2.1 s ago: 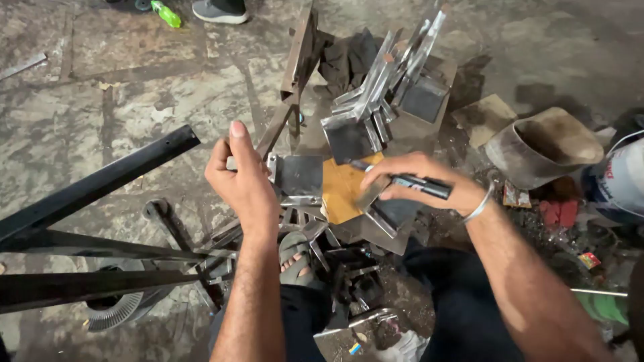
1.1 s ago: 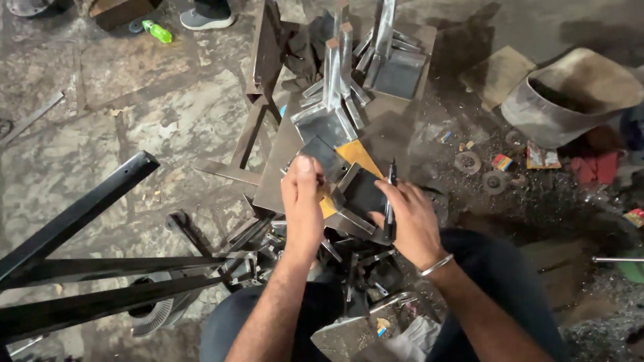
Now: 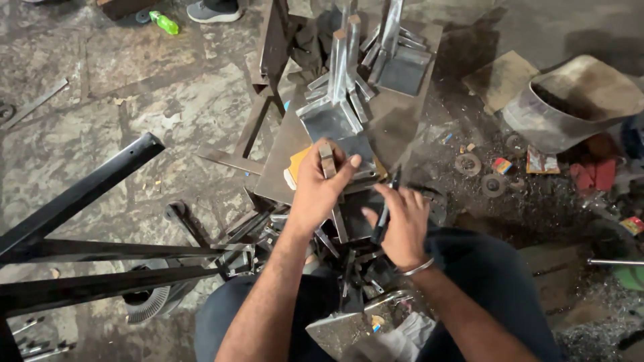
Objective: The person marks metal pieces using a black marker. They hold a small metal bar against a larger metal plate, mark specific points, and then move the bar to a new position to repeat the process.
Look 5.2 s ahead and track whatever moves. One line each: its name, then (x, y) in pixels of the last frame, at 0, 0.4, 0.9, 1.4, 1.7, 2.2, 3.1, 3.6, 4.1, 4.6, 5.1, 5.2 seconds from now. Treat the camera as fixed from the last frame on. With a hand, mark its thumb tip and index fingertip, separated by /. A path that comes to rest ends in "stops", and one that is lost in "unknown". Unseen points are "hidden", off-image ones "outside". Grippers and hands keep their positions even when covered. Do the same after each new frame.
black marker: (386, 208) (390, 186) (382, 180) (379, 190) (379, 184) (388, 185) (387, 183) (385, 181) (383, 178) (382, 176) stops
steel corner bracket with drilled holes: (347, 163) (340, 157) (349, 149) (346, 159) (345, 155) (338, 149) (345, 146) (344, 146) (344, 148) (342, 146) stops
steel corner bracket: (359, 211) (353, 204) (350, 199) (348, 209) (351, 205) (347, 196) (351, 197) (351, 197) (351, 199) (351, 198) (347, 195) (346, 195)
left hand: (358, 161)/(341, 165) (356, 165)/(335, 159) (347, 149)/(336, 148) (336, 164)/(333, 163) (338, 157)/(332, 156) (328, 156)/(306, 152) (334, 163)/(310, 173) (333, 164)/(308, 169) (337, 169)/(311, 175) (337, 179)/(322, 172) (341, 178)/(309, 136) (332, 178)/(315, 126)
right hand: (365, 209)/(378, 183) (372, 191)/(377, 164) (370, 184)/(372, 166) (372, 195)/(368, 176) (374, 192)/(367, 172) (369, 185)/(374, 165) (371, 182)/(379, 165) (371, 183)/(375, 161) (369, 184)/(369, 163) (367, 182)/(367, 161) stops

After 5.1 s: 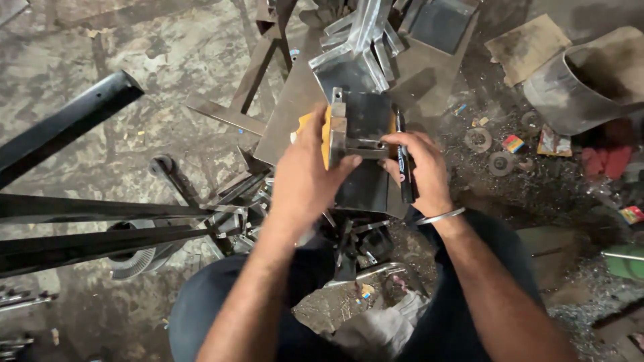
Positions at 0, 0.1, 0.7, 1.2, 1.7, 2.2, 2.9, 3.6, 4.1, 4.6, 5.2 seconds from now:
black marker: (402, 159) (403, 157) (429, 158) (444, 152) (439, 145) (435, 148) (434, 148) (435, 148) (445, 149) (425, 163) (393, 125)
steel corner bracket with drilled holes: (362, 121) (361, 119) (353, 118) (354, 117) (350, 119) (351, 119) (352, 117) (351, 117) (351, 118) (349, 118) (344, 118)
steel corner bracket: (360, 181) (357, 179) (350, 177) (350, 176) (349, 178) stops
left hand: (358, 161)/(325, 106) (347, 160)/(335, 95) (337, 161)/(329, 128) (337, 161)/(329, 128) (337, 162)/(321, 133) (337, 161)/(323, 130) (337, 160)/(325, 124) (336, 161)/(324, 123) (336, 162)/(324, 125) (346, 150)/(322, 104) (343, 135)/(317, 140)
right hand: (384, 163)/(388, 139) (382, 163)/(388, 139) (401, 151)/(406, 131) (408, 150)/(410, 139) (398, 149)/(403, 146) (396, 151)/(400, 147) (396, 150)/(400, 145) (397, 153)/(401, 149) (414, 140)/(412, 121) (397, 148)/(406, 123) (340, 128)/(334, 96)

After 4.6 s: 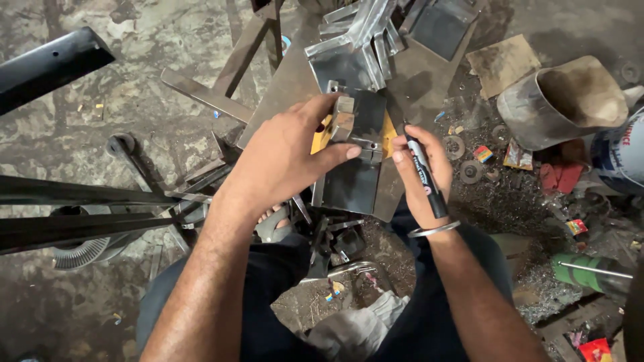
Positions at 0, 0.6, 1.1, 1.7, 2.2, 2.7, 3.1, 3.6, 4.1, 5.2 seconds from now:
black marker: (424, 173) (409, 131) (533, 238) (388, 281) (380, 242) (366, 216) (404, 214) (503, 199) (512, 202) (383, 199)
steel corner bracket with drilled holes: (362, 117) (357, 116) (450, 190) (378, 248) (380, 219) (375, 212) (380, 249) (426, 232) (432, 231) (362, 254)
steel corner bracket: (348, 181) (348, 183) (351, 167) (397, 162) (396, 164) (387, 169) (388, 167) (429, 159) (443, 156) (368, 139)
yellow cardboard piece: (326, 135) (326, 135) (326, 135) (326, 135) (326, 135) (326, 135) (340, 151) (344, 158) (296, 135) (268, 99)
left hand: (356, 152)/(334, 98) (353, 134)/(321, 136) (360, 122)/(321, 129) (396, 174)/(374, 156) (373, 176)/(366, 155) (342, 153)/(338, 132) (322, 165)/(289, 166) (336, 174)/(294, 125) (268, 163)/(230, 121) (382, 167)/(386, 142)
right hand: (398, 155)/(409, 130) (352, 127)/(348, 91) (476, 185)/(506, 158) (367, 225)/(389, 205) (364, 203)/(405, 177) (355, 183)/(392, 161) (383, 169)/(407, 156) (481, 148)/(516, 145) (491, 149)/(529, 148) (357, 169)/(399, 155)

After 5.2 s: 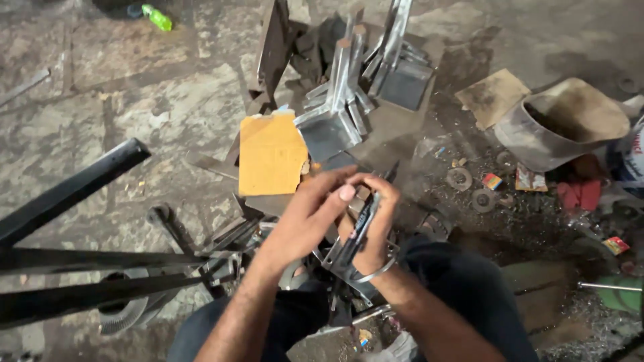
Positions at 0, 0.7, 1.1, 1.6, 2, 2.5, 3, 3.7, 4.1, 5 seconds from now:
black marker: (364, 219) (371, 235) (402, 263) (361, 272) (362, 252) (388, 227) (391, 227) (400, 220) (402, 219) (402, 205)
steel corner bracket with drilled holes: (354, 269) (348, 251) (372, 238) (349, 245) (345, 248) (361, 242) (362, 236) (360, 229) (360, 228) (356, 214)
steel corner bracket: (340, 173) (310, 179) (311, 177) (329, 185) (344, 186) (351, 183) (350, 182) (346, 176) (347, 175) (338, 166)
left hand: (349, 193)/(355, 172) (354, 201)/(360, 189) (363, 209)/(345, 186) (348, 205)/(347, 194) (352, 228)/(339, 191) (351, 224)/(342, 190) (354, 234)/(324, 206) (340, 226)/(326, 220) (341, 223)/(328, 211) (347, 226)/(316, 201)
right hand: (340, 198)/(369, 181) (349, 215)/(371, 205) (374, 229)/(388, 214) (340, 237)/(357, 226) (348, 229)/(358, 215) (367, 218)/(362, 195) (372, 217)/(368, 194) (376, 214)/(376, 191) (378, 211)/(378, 189) (375, 199)/(377, 178)

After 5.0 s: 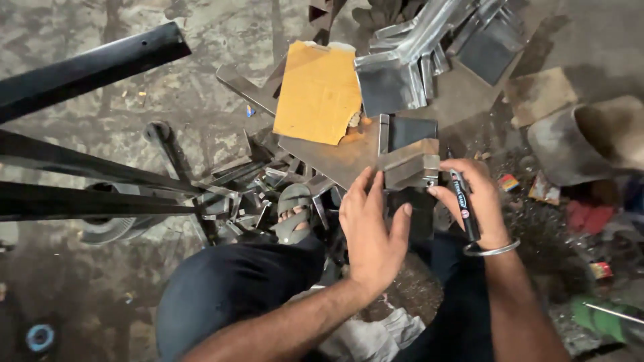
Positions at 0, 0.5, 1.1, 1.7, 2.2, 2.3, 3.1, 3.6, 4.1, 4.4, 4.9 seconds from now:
black marker: (463, 203) (466, 202) (461, 213) (466, 209) (464, 209) (464, 209) (496, 179) (490, 182) stops
steel corner bracket with drilled holes: (413, 199) (416, 197) (417, 206) (423, 208) stops
steel corner bracket: (409, 141) (412, 143) (412, 148) (421, 146) stops
left hand: (405, 210)/(376, 173) (412, 205)/(376, 167) (407, 206)/(380, 170) (411, 196)/(409, 138) (404, 199)/(404, 152) (404, 199)/(406, 153) (405, 200)/(408, 155) (403, 202)/(399, 153) stops
right hand: (432, 188)/(444, 166) (435, 191)/(448, 167) (433, 195)/(443, 172) (436, 196)/(448, 173) (434, 196)/(447, 172) (434, 196)/(446, 172) (452, 185)/(455, 180) stops

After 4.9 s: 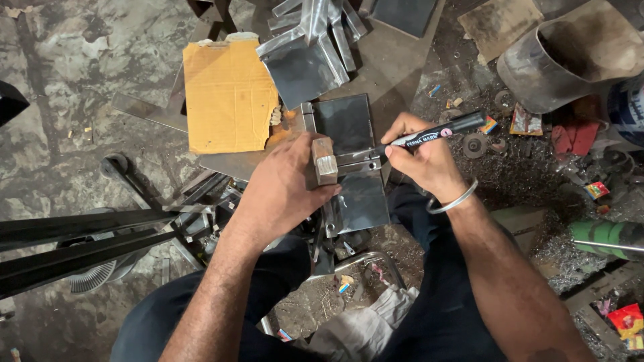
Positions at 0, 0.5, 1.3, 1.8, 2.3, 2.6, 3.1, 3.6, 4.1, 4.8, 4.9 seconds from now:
black marker: (428, 136) (427, 136) (434, 133) (417, 167) (376, 202) (400, 235) (383, 236) (384, 233) (380, 228) (377, 235) (377, 234)
steel corner bracket with drilled holes: (355, 196) (355, 196) (356, 197) (348, 203) (348, 212) (368, 212) (363, 218) (368, 217) (368, 208) (375, 213) (376, 215)
steel corner bracket: (338, 128) (338, 128) (337, 127) (346, 127) (346, 127) (346, 127) (331, 151) (156, 93) (206, 106) (75, 184) (75, 184)
left hand: (335, 191)/(320, 142) (335, 192)/(321, 142) (335, 192)/(321, 141) (329, 171)/(325, 125) (294, 113)/(304, 101) (314, 146)/(312, 106) (326, 142)/(298, 140) (135, 87)/(128, 79) (167, 67)/(136, 65) (258, 29)/outside outside
right hand: (388, 152)/(390, 147) (386, 150)/(389, 144) (385, 144)/(387, 136) (383, 154)/(395, 119) (345, 169)/(371, 154) (366, 198)/(382, 179) (355, 202)/(373, 181) (354, 200)/(375, 187) (351, 200)/(369, 178) (349, 206)/(367, 185) (348, 208)/(368, 188)

